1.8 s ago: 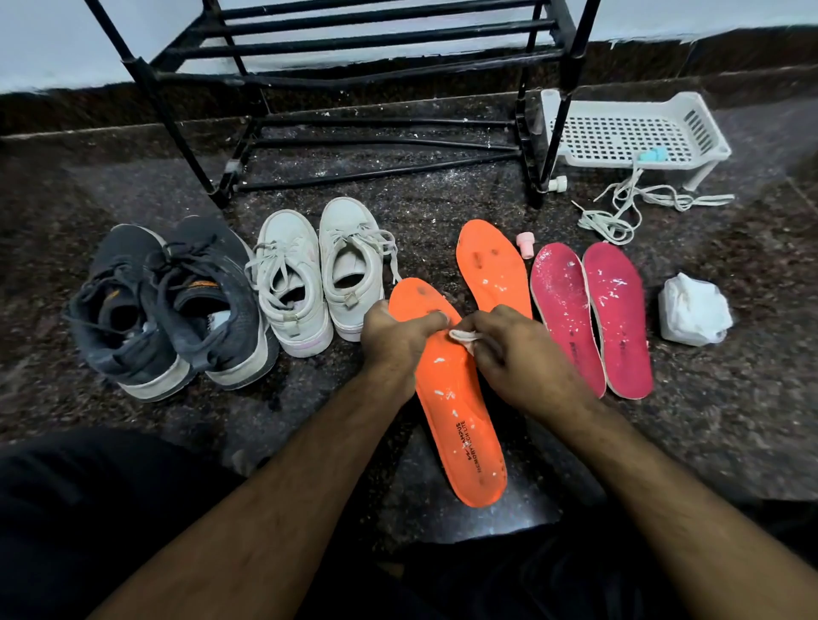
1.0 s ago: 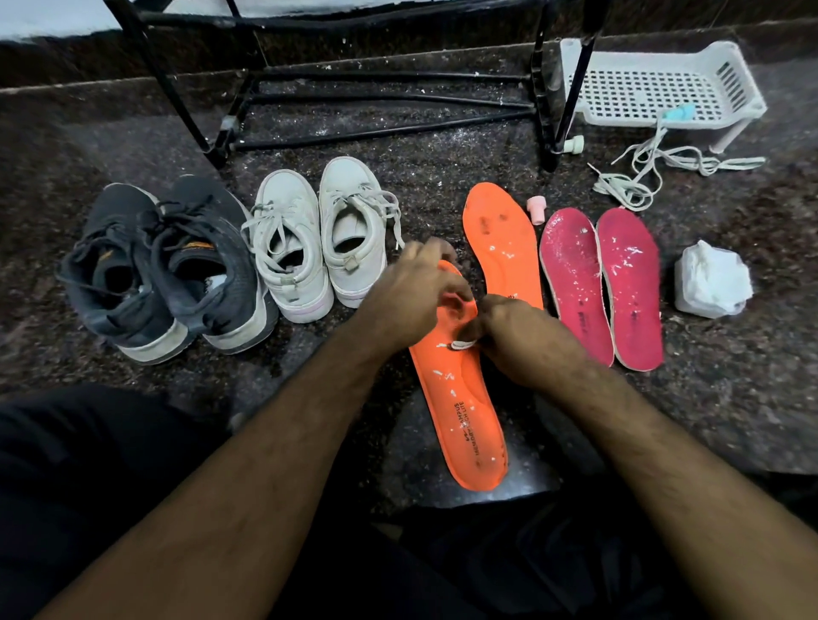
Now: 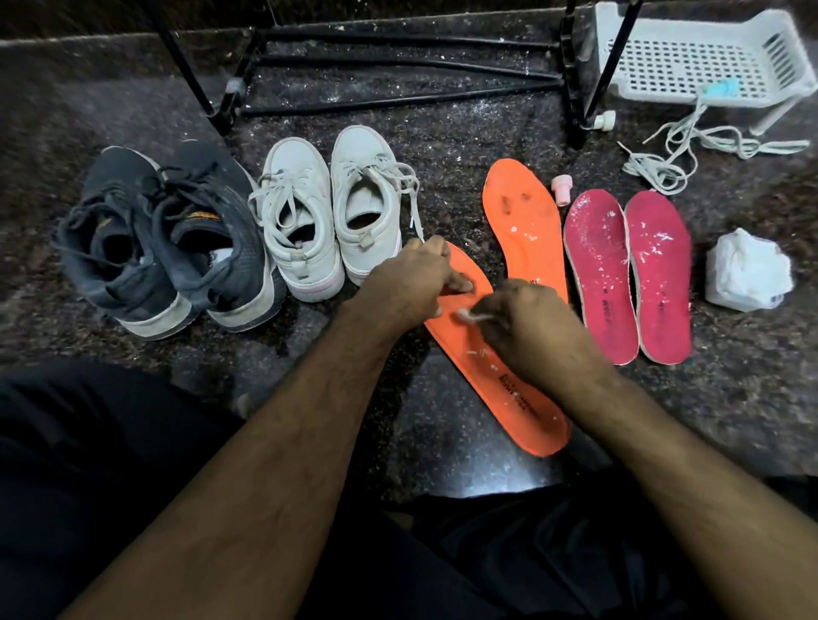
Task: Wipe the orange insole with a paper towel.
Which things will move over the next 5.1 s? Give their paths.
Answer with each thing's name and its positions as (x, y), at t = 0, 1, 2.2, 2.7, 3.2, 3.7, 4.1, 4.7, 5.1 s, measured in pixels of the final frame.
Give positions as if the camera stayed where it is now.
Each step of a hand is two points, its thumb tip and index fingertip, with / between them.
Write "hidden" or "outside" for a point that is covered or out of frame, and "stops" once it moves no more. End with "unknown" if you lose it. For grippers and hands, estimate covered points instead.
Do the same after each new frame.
orange insole: (488, 352) (475, 351) (457, 344) (453, 344) (474, 344) (467, 331) (465, 317) (458, 318) (458, 320)
small crumpled white paper towel: (470, 316) (447, 345) (468, 332) (472, 304) (467, 319) (471, 312) (462, 330) (481, 344) (486, 321)
left hand: (439, 312)/(474, 280) (461, 294)/(469, 276) (442, 299)/(473, 272) (440, 295)/(472, 269) (453, 300)/(468, 266) (442, 285)/(461, 259) (443, 282)/(459, 252) (430, 276)/(458, 252) (433, 271)/(457, 250)
right hand: (474, 320)/(473, 317) (454, 345)/(440, 348) (479, 331)/(452, 335) (480, 312)/(464, 307) (468, 327)/(459, 324) (474, 317)/(462, 315) (477, 341)/(454, 341) (488, 342)/(460, 347) (499, 321)/(469, 319)

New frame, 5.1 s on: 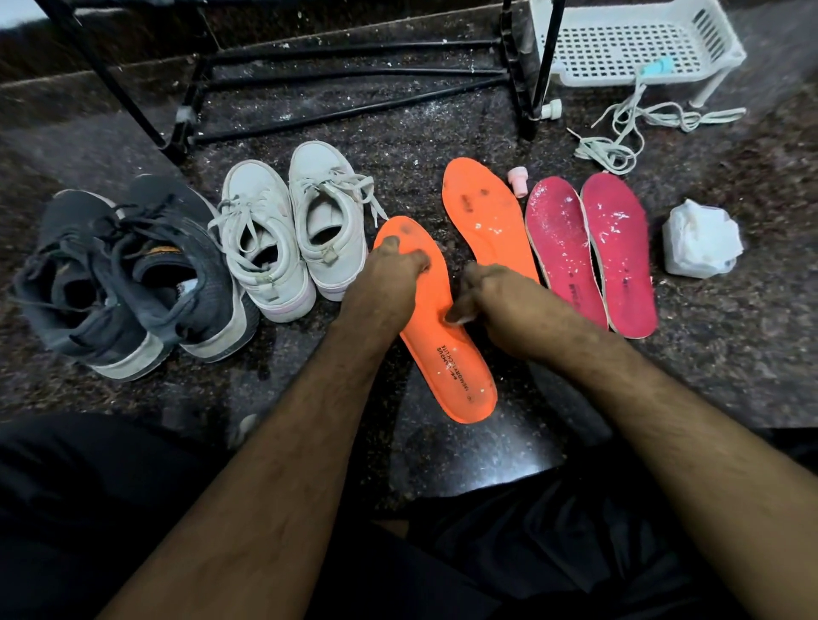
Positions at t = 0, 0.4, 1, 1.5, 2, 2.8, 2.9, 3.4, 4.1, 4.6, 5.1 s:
orange insole: (432, 322) (431, 323) (435, 321) (435, 305) (435, 302) (435, 298) (434, 297) (433, 297) (432, 295) stops
small crumpled white paper towel: (458, 320) (454, 320) (449, 320) (429, 352) (450, 325) (453, 316) (452, 333) (451, 337) (437, 343) (432, 355) (447, 326)
left hand: (401, 277)/(423, 253) (408, 278)/(426, 258) (432, 295)/(428, 256) (435, 295)/(420, 242) (427, 288)/(425, 242) (443, 299)/(427, 240) (445, 298)/(428, 238) (444, 299)/(428, 237) (442, 295)/(425, 239) (441, 296)/(424, 238) (442, 292)/(429, 244)
right hand: (470, 318)/(441, 320) (470, 320)/(447, 329) (446, 320)/(438, 319) (426, 346)/(428, 351) (445, 330)/(441, 329) (451, 318)/(447, 323) (451, 335)/(452, 337) (448, 341)/(446, 343) (436, 340)/(440, 345) (432, 359)/(433, 357) (440, 329)/(442, 319)

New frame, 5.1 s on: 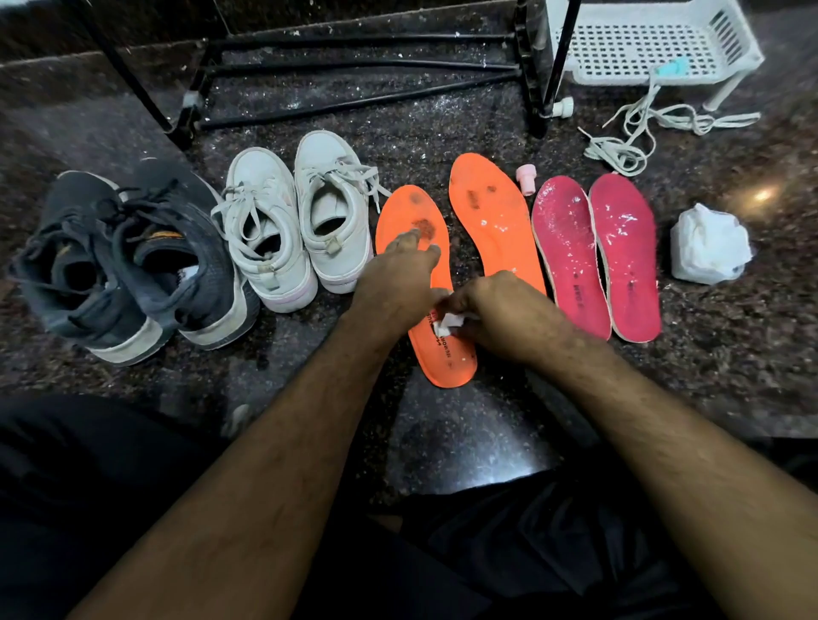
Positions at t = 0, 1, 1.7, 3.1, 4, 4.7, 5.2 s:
orange insole: (431, 288) (429, 287) (426, 287) (429, 287) (429, 309) (435, 312) (436, 307)
small crumpled white paper towel: (449, 323) (461, 331) (446, 337) (440, 378) (447, 353) (488, 408) (443, 396)
left hand: (446, 289)/(433, 240) (450, 302)/(434, 232) (434, 302)/(433, 241) (418, 289)/(433, 244) (419, 299)/(429, 248) (427, 300)/(431, 246) (422, 294)/(431, 240)
right hand: (441, 326)/(444, 316) (456, 328)/(460, 323) (446, 337)/(438, 337) (450, 390)/(438, 387) (462, 359)/(443, 362) (500, 414)/(476, 417) (446, 401)/(431, 402)

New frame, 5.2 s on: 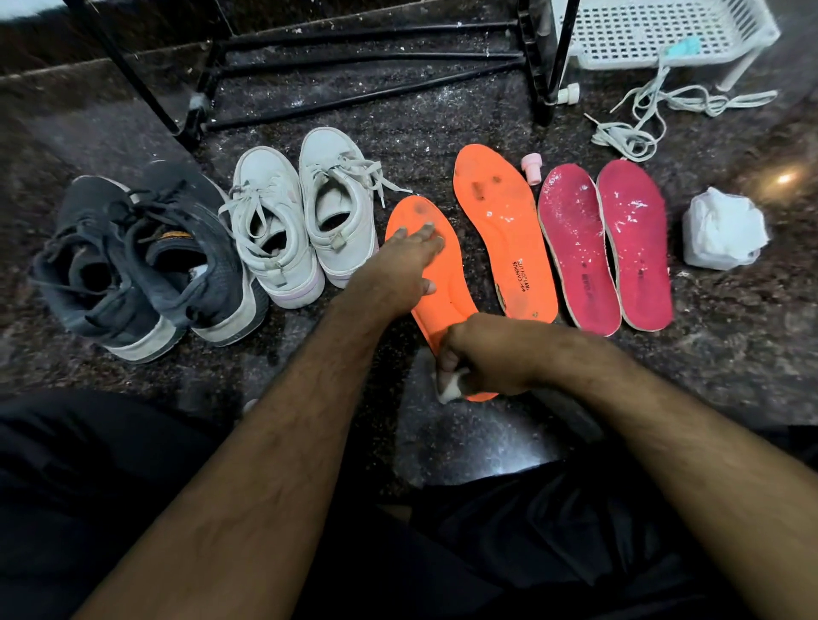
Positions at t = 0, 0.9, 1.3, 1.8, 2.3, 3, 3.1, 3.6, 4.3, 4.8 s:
orange insole: (442, 299) (441, 304) (454, 326) (458, 328) (456, 333) (446, 323) stops
small crumpled white paper towel: (451, 387) (455, 343) (455, 312) (448, 303) (433, 335) (458, 329) (459, 336) (499, 275) (501, 299) (499, 335)
left hand: (429, 286)/(437, 232) (433, 289)/(444, 238) (433, 268)/(454, 256) (422, 274)/(445, 272) (423, 263)/(423, 257) (446, 311)/(448, 259) (447, 311)/(449, 258) (444, 310)/(447, 253) (446, 306)/(446, 254) (447, 312)/(447, 258)
right hand: (454, 392)/(439, 393) (460, 341)/(446, 348) (457, 308)/(451, 305) (454, 306)/(444, 305) (444, 343)/(430, 345) (459, 327)/(448, 327) (463, 332)/(451, 333) (492, 279)/(489, 277) (487, 301)/(489, 303) (488, 338)/(494, 336)

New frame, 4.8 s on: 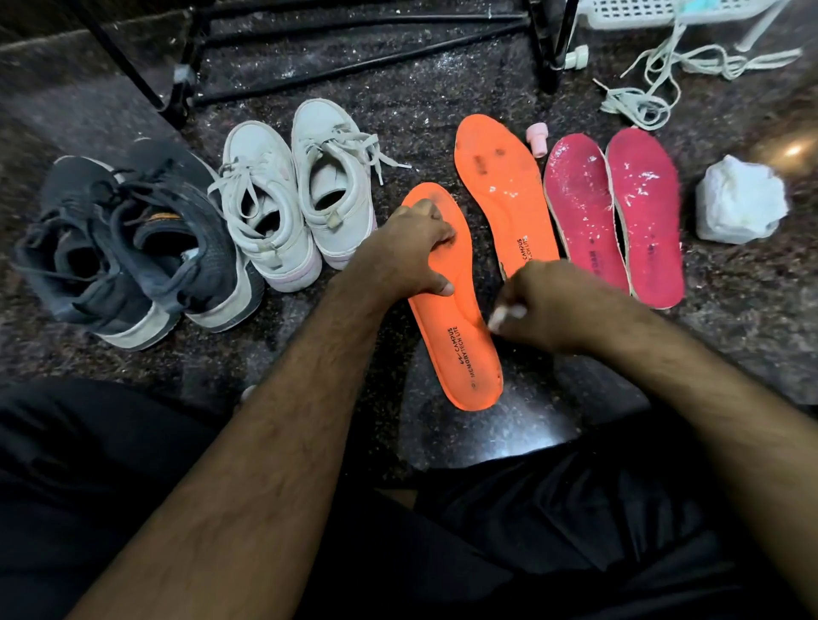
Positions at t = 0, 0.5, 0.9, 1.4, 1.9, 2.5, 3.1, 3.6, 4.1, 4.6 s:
orange insole: (449, 300) (446, 300) (448, 300) (447, 300) (445, 307) (424, 257) (423, 254) (425, 242) (410, 233) (409, 228)
orange insole: (510, 205) (510, 205) (510, 205) (510, 205) (510, 205) (510, 205) (510, 205) (510, 205) (507, 236) (503, 255)
small crumpled white paper towel: (504, 316) (460, 315) (502, 274) (471, 276) (441, 297) (447, 332) (451, 352) (566, 266) (538, 331) (533, 277)
left hand: (449, 293)/(448, 236) (447, 291)/(449, 236) (447, 291)/(448, 231) (426, 233)/(443, 206) (416, 245)/(451, 235) (408, 235)/(439, 188) (415, 278)/(404, 226) (488, 314)/(466, 254) (488, 299)/(463, 253) (524, 307)/(487, 243)
right hand: (493, 319)/(498, 317) (457, 317)/(455, 316) (492, 275)/(494, 272) (470, 284)/(472, 284) (451, 297)/(440, 289) (453, 326)/(440, 331) (458, 353)/(445, 348) (566, 279)/(556, 267) (539, 335)/(520, 305) (525, 279)/(536, 275)

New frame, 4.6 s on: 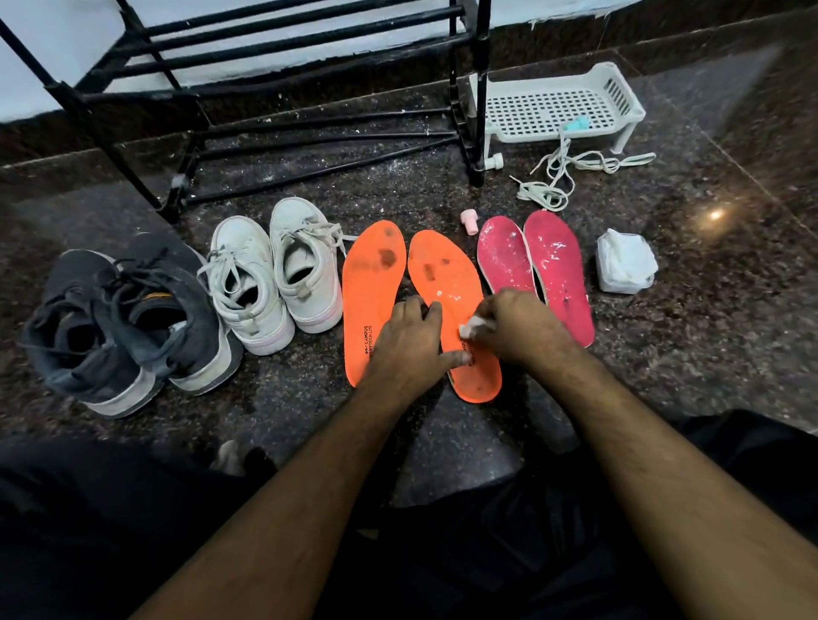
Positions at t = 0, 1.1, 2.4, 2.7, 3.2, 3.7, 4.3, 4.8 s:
orange insole: (454, 313) (459, 350) (464, 350) stops
small crumpled white paper towel: (473, 329) (477, 334) (439, 318) (444, 299) (449, 324) (457, 322) (464, 314) (470, 317)
left hand: (469, 355)/(435, 303) (444, 359)/(432, 300) (448, 358)/(432, 287) stops
right hand: (465, 331)/(476, 327) (476, 329)/(472, 324) (443, 319)/(432, 318) (448, 305)/(442, 302) (450, 322)/(445, 326) (456, 324)/(450, 322) (470, 317)/(458, 317) (475, 318)/(466, 318)

